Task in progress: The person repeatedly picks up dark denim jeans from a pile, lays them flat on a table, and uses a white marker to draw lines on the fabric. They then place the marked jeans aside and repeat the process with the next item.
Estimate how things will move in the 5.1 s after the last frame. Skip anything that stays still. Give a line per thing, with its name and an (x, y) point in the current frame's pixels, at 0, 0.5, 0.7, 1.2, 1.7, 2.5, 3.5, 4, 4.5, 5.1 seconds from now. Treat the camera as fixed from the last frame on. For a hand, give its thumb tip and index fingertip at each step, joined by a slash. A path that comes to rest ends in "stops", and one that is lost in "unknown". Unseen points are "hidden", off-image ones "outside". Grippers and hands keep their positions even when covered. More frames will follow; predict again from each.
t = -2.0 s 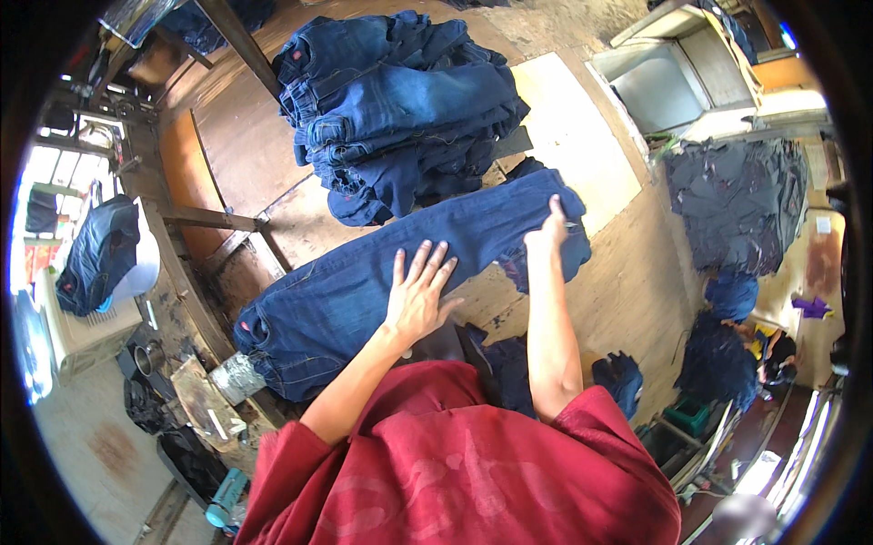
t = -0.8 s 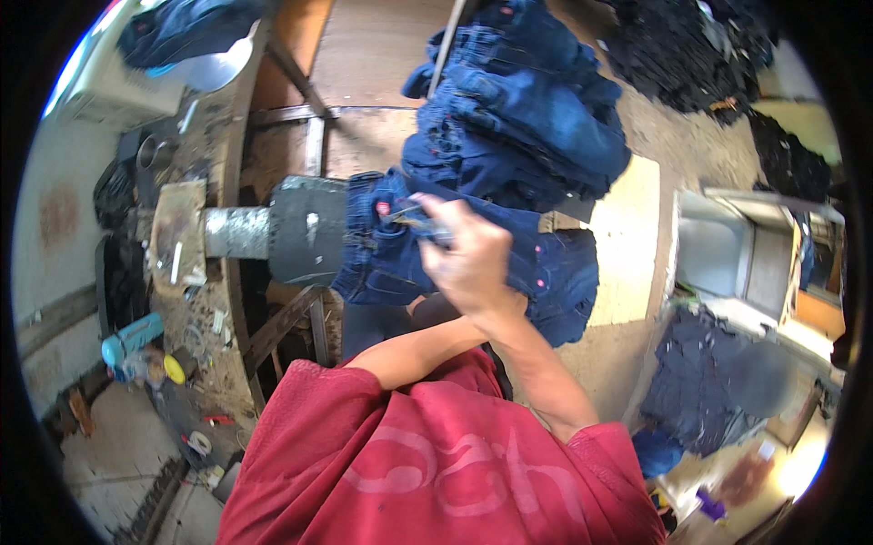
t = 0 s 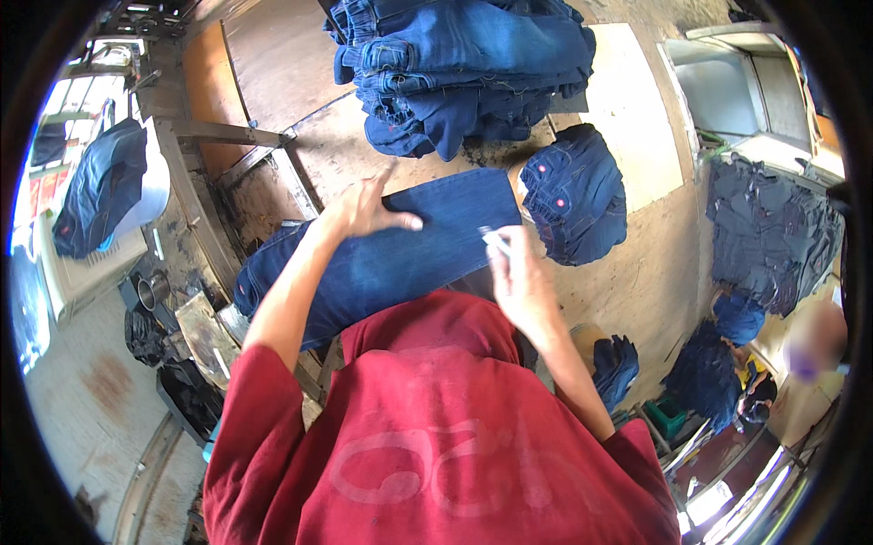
dark blue denim jeans: (389, 259) (386, 247) (384, 246) (389, 244) (391, 247) (391, 243) (393, 246) (395, 246) (391, 253) (380, 239)
small white marker tool: (495, 241) (420, 228) (415, 216) (420, 221) (425, 225) (426, 224) (431, 228) (556, 226) (561, 197) (345, 252)
left hand: (415, 228)/(393, 175) (414, 193)/(399, 186) (414, 194)/(402, 186) (415, 194)/(405, 186) (417, 193)/(405, 188) (420, 191)/(405, 189) (417, 190)/(409, 185) (342, 294)/(338, 262) (360, 232)/(349, 207) (352, 224)/(346, 211)
right hand: (494, 250)/(498, 238) (421, 228)/(418, 217) (416, 228)/(415, 215) (418, 227)/(417, 210) (426, 233)/(424, 225) (426, 226)/(426, 226) (434, 228)/(435, 220) (543, 212)/(543, 230) (548, 204)/(550, 208) (346, 256)/(343, 246)

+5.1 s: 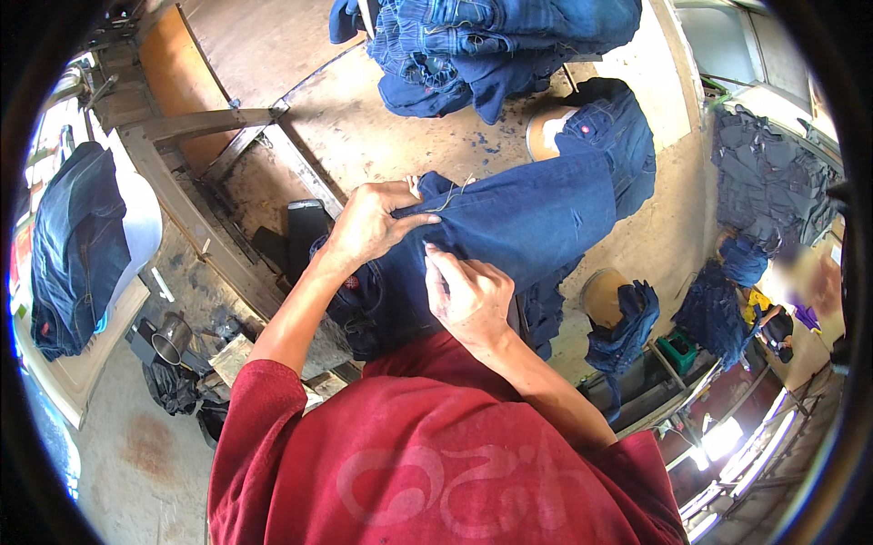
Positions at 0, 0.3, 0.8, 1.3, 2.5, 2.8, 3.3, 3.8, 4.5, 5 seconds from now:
small white marker tool: (435, 260) (439, 262) (440, 256) (444, 263) (453, 270) (453, 270) (453, 272) (458, 265) stops
right hand: (436, 265)/(433, 254) (436, 263)/(435, 258) (438, 262)/(436, 251) (442, 263)/(441, 257) (450, 272)/(448, 265) (450, 277)/(449, 270) (453, 275)/(450, 267) (456, 271)/(455, 266) (461, 271)/(457, 264) (464, 274)/(464, 260)

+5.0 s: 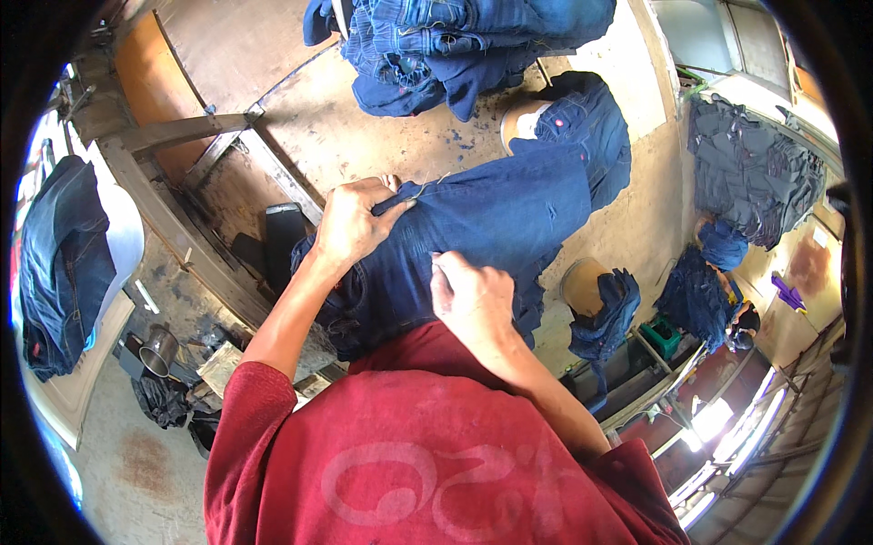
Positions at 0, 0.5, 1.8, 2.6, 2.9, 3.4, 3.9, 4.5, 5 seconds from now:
dark blue denim jeans: (447, 237) (441, 238) (451, 271) (448, 269) (445, 268) (442, 267) (444, 281) (443, 267) (448, 252)
small white marker tool: (439, 264) (523, 265) (515, 308) (494, 334) (472, 362) (475, 355) (439, 367) (435, 355) (540, 215)
left hand: (406, 213)/(395, 194) (351, 323)/(342, 321) (389, 363)/(389, 319) (387, 365)/(396, 331) (381, 359)/(388, 342) (383, 359)/(383, 340) (391, 370)/(389, 339) (385, 370)/(378, 328) (422, 294)/(404, 296)
right hand: (442, 270)/(442, 256) (515, 269)/(522, 255) (516, 315)/(517, 307) (495, 339)/(494, 332) (468, 366)/(470, 365) (467, 354)/(481, 358) (440, 363)/(452, 363) (441, 349)/(455, 345) (522, 224)/(538, 207)

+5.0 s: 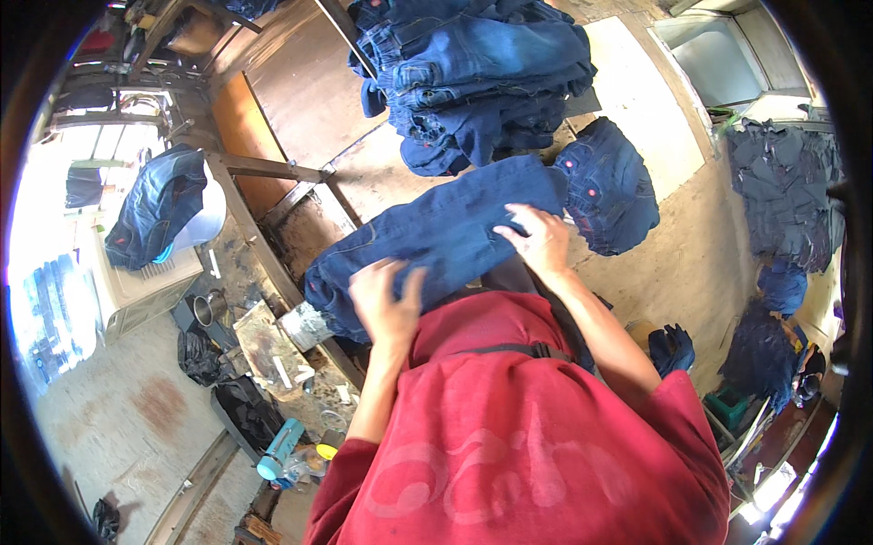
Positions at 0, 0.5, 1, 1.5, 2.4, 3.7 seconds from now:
dark blue denim jeans: (430, 243) (447, 237) (448, 238) (446, 238) (442, 240) (475, 220)
small white marker tool: (516, 218) (522, 215) (523, 223) (522, 226) (520, 224) (611, 169)
left hand: (406, 274)/(389, 271) (477, 254)/(461, 250) (483, 246)/(483, 252) (478, 253)/(482, 260) (489, 288)/(472, 237) (403, 291)/(351, 292)
right hand: (501, 227)/(513, 211) (513, 218)/(522, 219) (510, 227)/(520, 229) (510, 230)/(519, 231) (517, 233)/(524, 234) (593, 156)/(600, 168)

